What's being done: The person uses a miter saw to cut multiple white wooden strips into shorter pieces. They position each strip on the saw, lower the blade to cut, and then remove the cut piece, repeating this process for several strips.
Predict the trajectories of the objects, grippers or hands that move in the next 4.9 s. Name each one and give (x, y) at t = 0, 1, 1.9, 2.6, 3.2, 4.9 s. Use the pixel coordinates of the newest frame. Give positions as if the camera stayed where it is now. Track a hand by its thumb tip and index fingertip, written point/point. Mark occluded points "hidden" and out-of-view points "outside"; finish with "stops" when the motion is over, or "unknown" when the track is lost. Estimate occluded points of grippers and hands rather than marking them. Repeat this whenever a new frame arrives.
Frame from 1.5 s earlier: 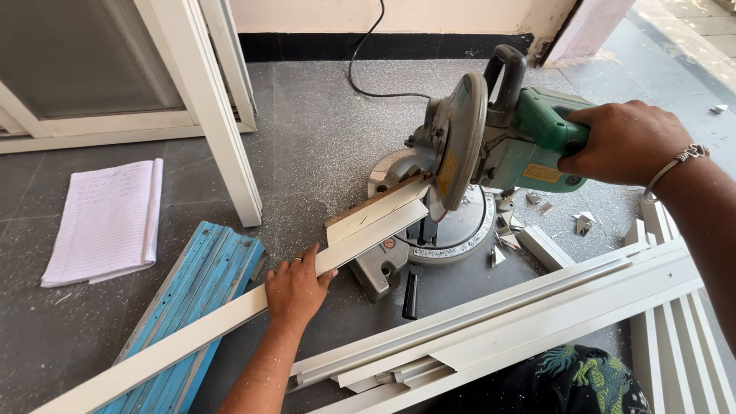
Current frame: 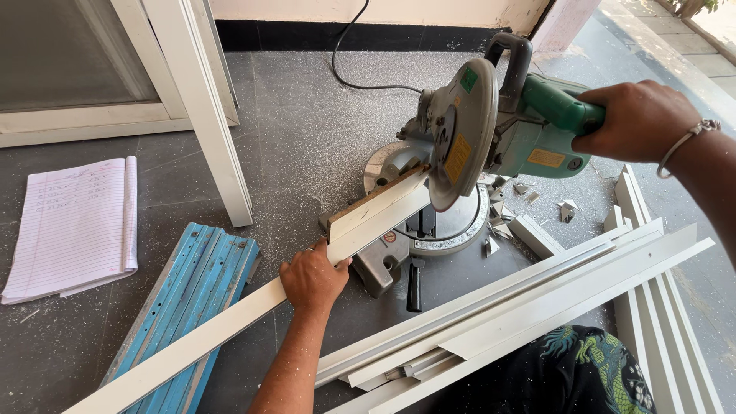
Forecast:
green and grey miter saw: (483, 149) (474, 160) (471, 164) (469, 168) (481, 146) hidden
long white strip: (253, 305) (243, 312) (244, 312) (252, 308) (269, 309) outside
left hand: (348, 262)/(325, 252) (349, 262)/(326, 249) (347, 262)/(326, 249) (348, 262)/(326, 251) (306, 299)/(299, 270) outside
right hand: (577, 149)/(579, 115) (561, 190)/(568, 155) (554, 200)/(562, 167) (544, 209)/(552, 180) (566, 146)/(563, 112) unknown

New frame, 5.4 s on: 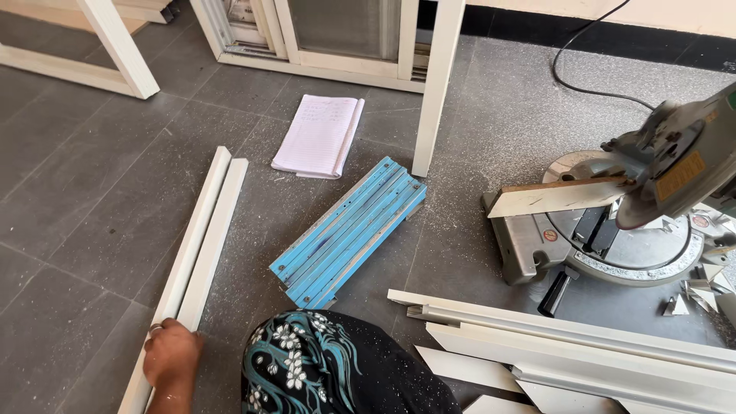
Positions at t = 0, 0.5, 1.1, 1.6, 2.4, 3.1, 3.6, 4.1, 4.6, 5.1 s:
green and grey miter saw: hidden (715, 174) (715, 179) (725, 179) (731, 180) (718, 187) (722, 189) (723, 187) (734, 183) (714, 192)
long white strip: (202, 270) (208, 251) (353, 237) (373, 253) (405, 240) (402, 241) (404, 242) (404, 242) (399, 242) (394, 243)
left hand: (194, 325)/(164, 322) (217, 299)/(180, 297) (291, 284)/(293, 247) (328, 267)/(336, 231) (466, 248)/(449, 225) (483, 246)/(472, 214) (494, 248)/(480, 216) stops

